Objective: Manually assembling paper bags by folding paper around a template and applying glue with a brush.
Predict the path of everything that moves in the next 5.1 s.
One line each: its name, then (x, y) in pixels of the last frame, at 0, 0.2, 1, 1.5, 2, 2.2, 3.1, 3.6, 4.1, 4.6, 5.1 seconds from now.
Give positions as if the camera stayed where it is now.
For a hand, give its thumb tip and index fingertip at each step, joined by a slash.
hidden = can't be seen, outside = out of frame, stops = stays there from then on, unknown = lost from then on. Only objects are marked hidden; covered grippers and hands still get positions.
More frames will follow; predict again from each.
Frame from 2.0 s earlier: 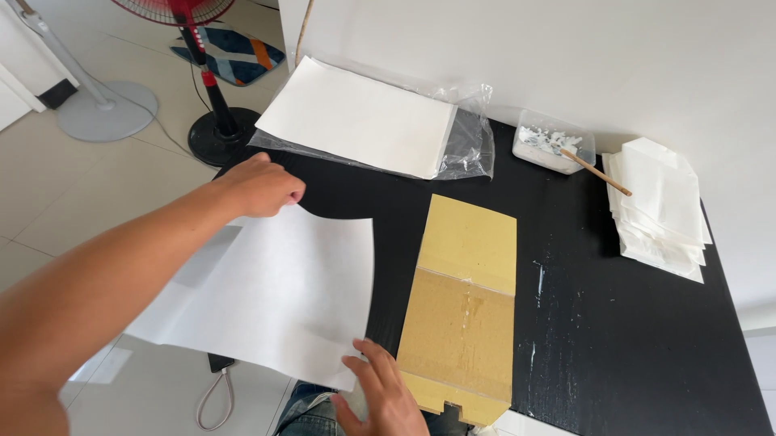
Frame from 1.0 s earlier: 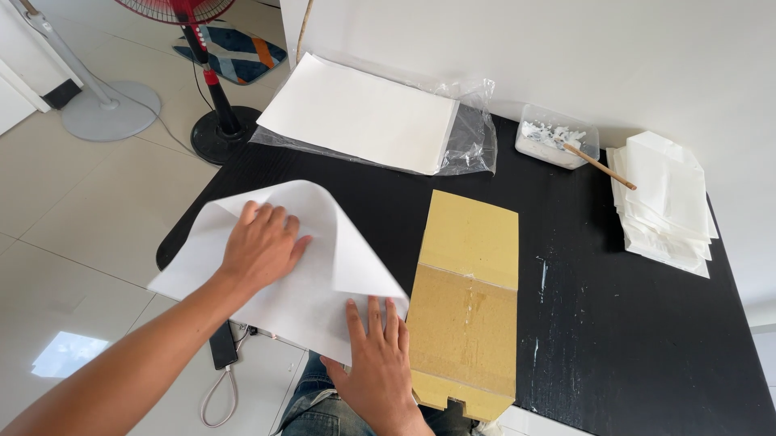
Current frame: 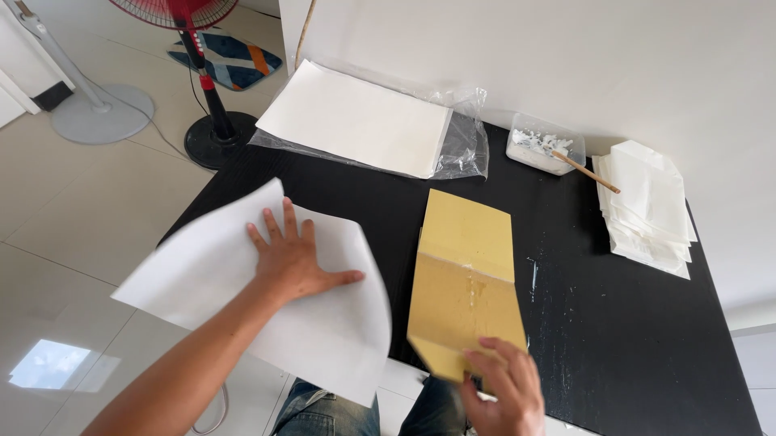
white paper sheet: (273, 288) (320, 305) (363, 308) (384, 312) (397, 312) (398, 311) (402, 309) (400, 311) (396, 310) (403, 309) (403, 310)
yellow cardboard template: (466, 285) (477, 252) (445, 269) (440, 265) (428, 265) stops
left hand: (353, 277)/(307, 224) (380, 294)/(331, 231) (373, 272)/(356, 246) (374, 277)/(366, 245) (374, 264)/(369, 238) (377, 268)/(368, 238) (377, 277)/(370, 236) (377, 277)/(369, 236) (373, 278)/(372, 240) (374, 280)/(376, 243) (376, 281)/(378, 243)
right hand: (467, 375)/(468, 359) (492, 328)/(496, 316) (427, 358)/(454, 333) (423, 352)/(430, 336) (413, 359)/(420, 341) (413, 354)/(420, 337) (426, 348)/(438, 326) (420, 341)/(456, 316) (408, 347)/(452, 311) (404, 355)/(437, 318) (414, 352)/(442, 319)

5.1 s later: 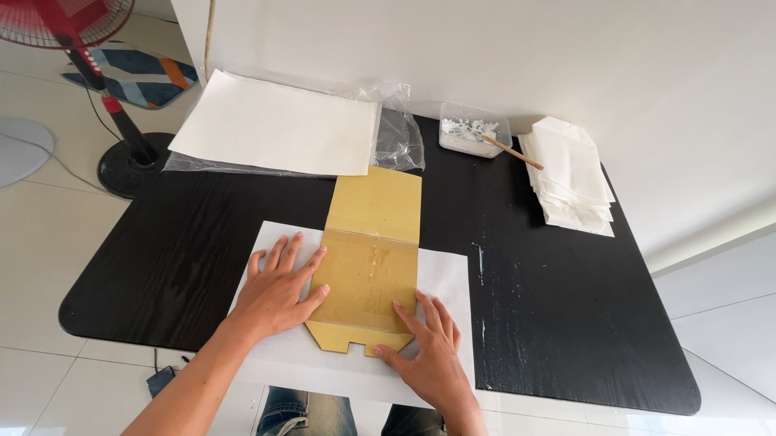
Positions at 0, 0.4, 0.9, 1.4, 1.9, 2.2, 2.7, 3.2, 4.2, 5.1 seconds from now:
white paper sheet: (354, 312) (356, 310) (359, 303) (364, 301) (364, 310) (373, 307) (390, 312) (391, 309) stops
yellow cardboard template: (369, 260) (370, 257) (376, 249) (376, 247) (378, 249) (379, 250) (391, 245) (385, 244) (383, 240) (379, 238)
left hand: (321, 289)/(318, 250) (322, 285)/(320, 246) (328, 278)/(326, 240) (285, 289)/(245, 260) (299, 260)/(282, 258) (302, 242)/(289, 248) (350, 224)/(344, 232) (363, 259)/(336, 236) (371, 257)/(339, 235) (353, 272)/(346, 238)
right hand: (371, 352)/(394, 313) (364, 353)/(397, 307) (367, 345)/(401, 301) (368, 342)/(402, 302) (368, 347)/(404, 297) (371, 343)/(396, 308) (373, 344)/(393, 316) (375, 343)/(388, 319) (373, 348)/(386, 325) (380, 354)/(388, 330)

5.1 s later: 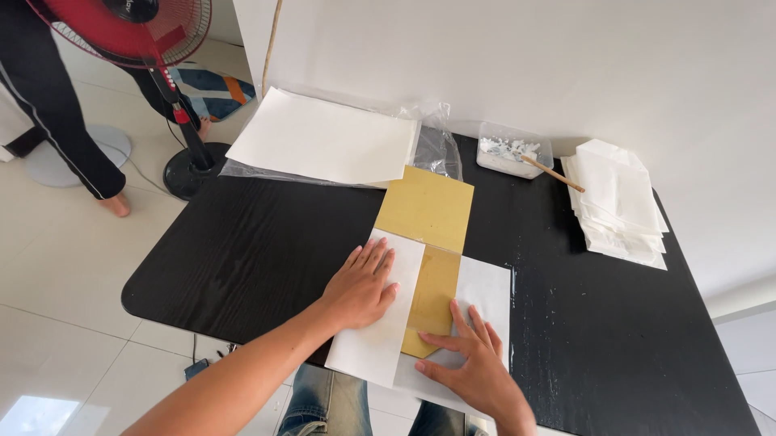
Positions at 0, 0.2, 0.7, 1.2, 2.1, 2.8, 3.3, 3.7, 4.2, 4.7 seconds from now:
left hand: (392, 283)/(387, 250) (395, 285)/(387, 250) (400, 293)/(385, 259) (396, 380)/(395, 340) (394, 359)/(396, 328) (353, 367)/(363, 322) (339, 329)/(348, 331) (398, 326)/(397, 280) (347, 400)/(385, 406) (409, 281)/(403, 247)
right hand: (414, 366)/(423, 344) (420, 355)/(427, 339) (414, 263)/(435, 273) (413, 258)/(441, 273) (409, 265)/(442, 271) (408, 266)/(440, 273) (408, 267)/(441, 272) (407, 266)/(441, 272) (409, 271)/(442, 277) (447, 320)/(464, 351)

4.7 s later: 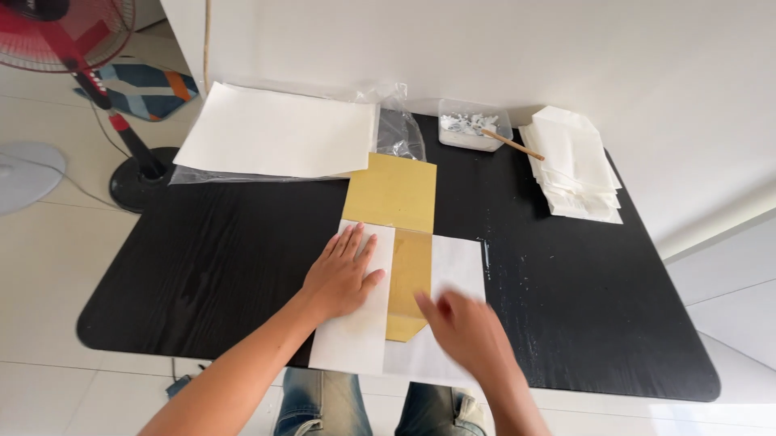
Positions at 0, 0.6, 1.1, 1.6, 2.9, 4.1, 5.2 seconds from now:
white paper sheet: (400, 303) (392, 322) (383, 319) (373, 314) (373, 306) (378, 297) (387, 304)
left hand: (378, 270)/(369, 236) (362, 279)/(365, 247) (365, 281)/(369, 251) (371, 279)/(370, 250) (381, 288)/(375, 261) (378, 274)/(376, 248) (380, 281)/(375, 243)
right hand: (421, 306)/(440, 333) (475, 356)/(469, 377) (449, 306)/(447, 330) (402, 284)/(406, 312) (413, 289)/(415, 260) (426, 401)/(419, 385) (473, 380)/(473, 363)

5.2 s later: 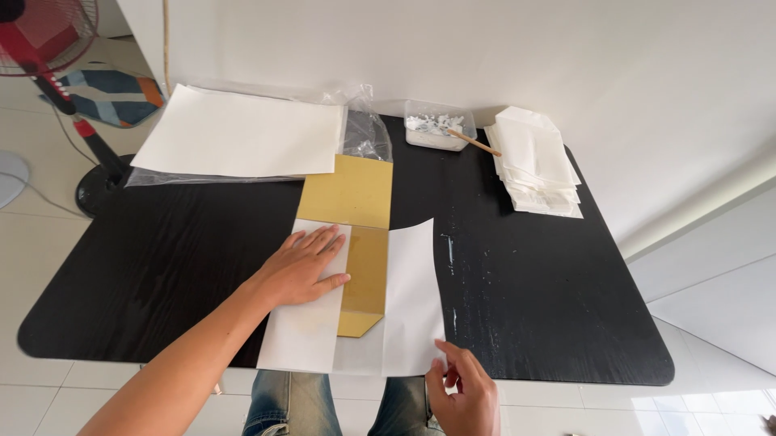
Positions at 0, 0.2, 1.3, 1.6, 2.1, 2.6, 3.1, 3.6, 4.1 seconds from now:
white paper sheet: (358, 300) (361, 297) (361, 282) stops
wooden glue brush: (473, 142) (473, 142) (475, 151) (483, 143) (484, 145) (484, 146) (498, 139) (578, 251) (495, 325)
left hand: (343, 275)/(338, 238) (363, 280)/(365, 238) (388, 280)/(411, 251) (385, 272)/(406, 252) (380, 268)/(402, 253) (378, 270)/(401, 255) (378, 270)/(401, 253) stops
right hand: (436, 368)/(435, 352) (450, 367)/(452, 356) (470, 140)/(477, 129) (483, 132)/(479, 126) (485, 134)/(480, 129) (481, 131)/(477, 129) (496, 126)/(487, 125) (576, 243)/(572, 232) (491, 335)/(494, 318)

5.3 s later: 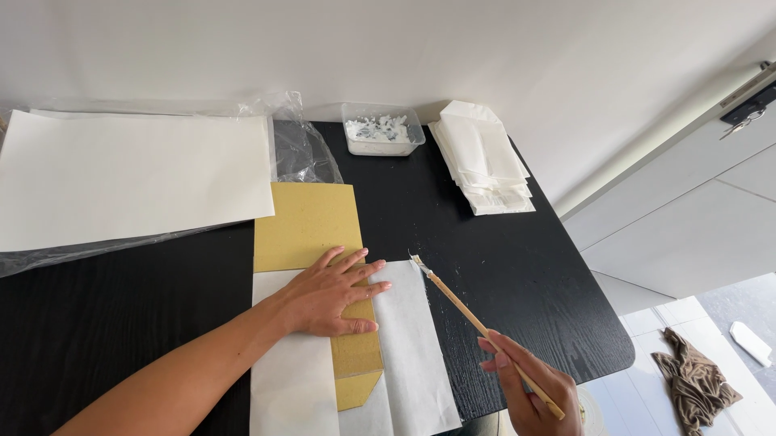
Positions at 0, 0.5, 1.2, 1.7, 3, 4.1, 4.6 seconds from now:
wooden glue brush: (487, 335) (506, 343) (512, 344) (502, 355) (541, 368) (528, 368) (491, 346)
right hand: (501, 359)/(495, 339) (523, 373)/(517, 355) (523, 360)/(514, 346) (515, 372)/(504, 361) (569, 373)/(546, 374) (556, 382)/(541, 377) (507, 358)/(498, 356)

